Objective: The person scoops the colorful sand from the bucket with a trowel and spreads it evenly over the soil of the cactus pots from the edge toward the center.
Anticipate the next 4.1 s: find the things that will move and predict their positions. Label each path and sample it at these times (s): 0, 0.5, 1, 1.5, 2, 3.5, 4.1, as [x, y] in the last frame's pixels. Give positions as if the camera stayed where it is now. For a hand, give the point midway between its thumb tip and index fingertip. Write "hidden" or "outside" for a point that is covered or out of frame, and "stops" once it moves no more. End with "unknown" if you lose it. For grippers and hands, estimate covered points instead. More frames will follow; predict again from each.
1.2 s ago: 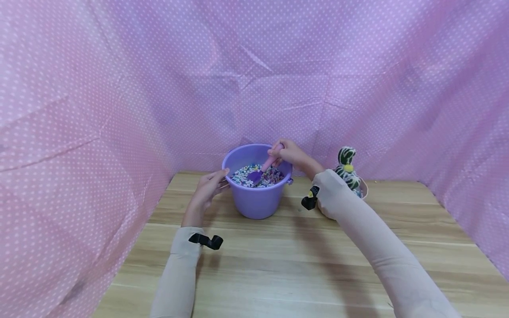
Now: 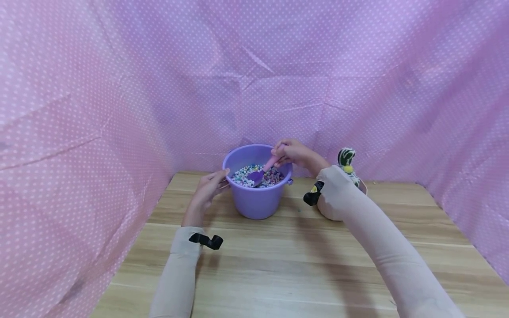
purple trowel with pink handle: [262, 171] [266, 166] [272, 164] [280, 161] [286, 160] [319, 147] [379, 151]
left hand: [226, 172] [226, 172] [225, 172] [225, 172] [225, 172] [240, 153] [321, 182]
right hand: [272, 154] [277, 152] [284, 148] [292, 146] [300, 144] [343, 130] [411, 134]

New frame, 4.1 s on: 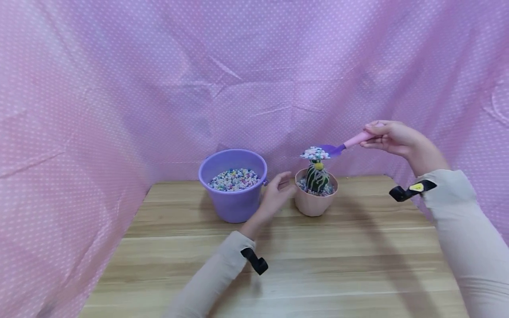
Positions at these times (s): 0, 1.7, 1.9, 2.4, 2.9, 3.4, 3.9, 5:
purple trowel with pink handle: [340, 148] [360, 180] [359, 180] [357, 180] stops
right hand: [366, 130] [381, 164] [379, 163] [376, 162] [374, 162] [376, 161] [374, 160] [372, 158]

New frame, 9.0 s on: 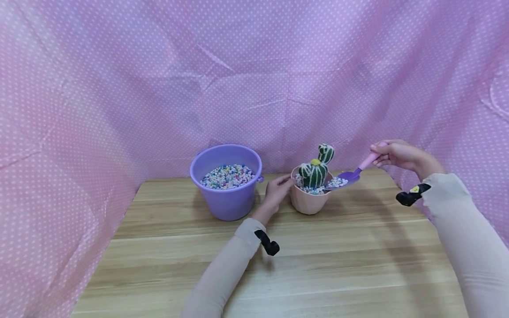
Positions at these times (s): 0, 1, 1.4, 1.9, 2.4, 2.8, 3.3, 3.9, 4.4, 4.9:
purple trowel with pink handle: [357, 172] [356, 172] [355, 173] [354, 173] [353, 173] [351, 173] [349, 169] [351, 172] [350, 174] [337, 159]

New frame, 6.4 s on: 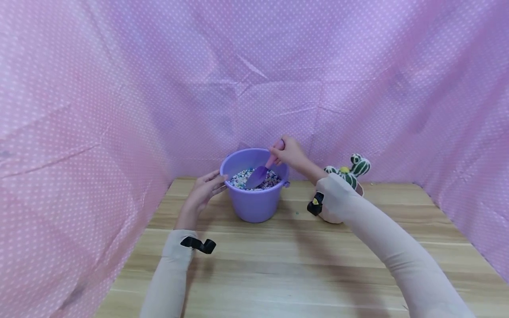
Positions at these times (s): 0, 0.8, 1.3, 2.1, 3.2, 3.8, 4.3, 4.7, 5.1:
purple trowel with pink handle: [265, 169] [257, 174] [258, 175] [258, 178] [260, 177] [263, 173] [266, 169] [269, 166] [271, 165]
right hand: [269, 150] [262, 158] [265, 165] [264, 166] [270, 164] [274, 161] [277, 158] [281, 154] [284, 152]

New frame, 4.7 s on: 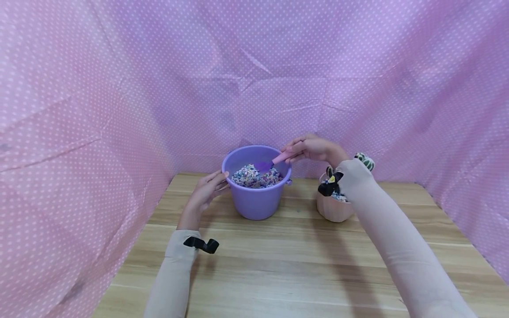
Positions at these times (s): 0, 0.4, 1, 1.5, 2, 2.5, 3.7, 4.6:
purple trowel with pink handle: [271, 163] [274, 162] [279, 163] [285, 162] [314, 150] [371, 158] [401, 193] [392, 193]
left hand: [224, 172] [223, 172] [224, 175] [219, 169] [267, 162] [314, 184] [326, 184] [323, 179]
right hand: [284, 151] [287, 149] [292, 152] [299, 151] [336, 139] [401, 146] [432, 183] [419, 181]

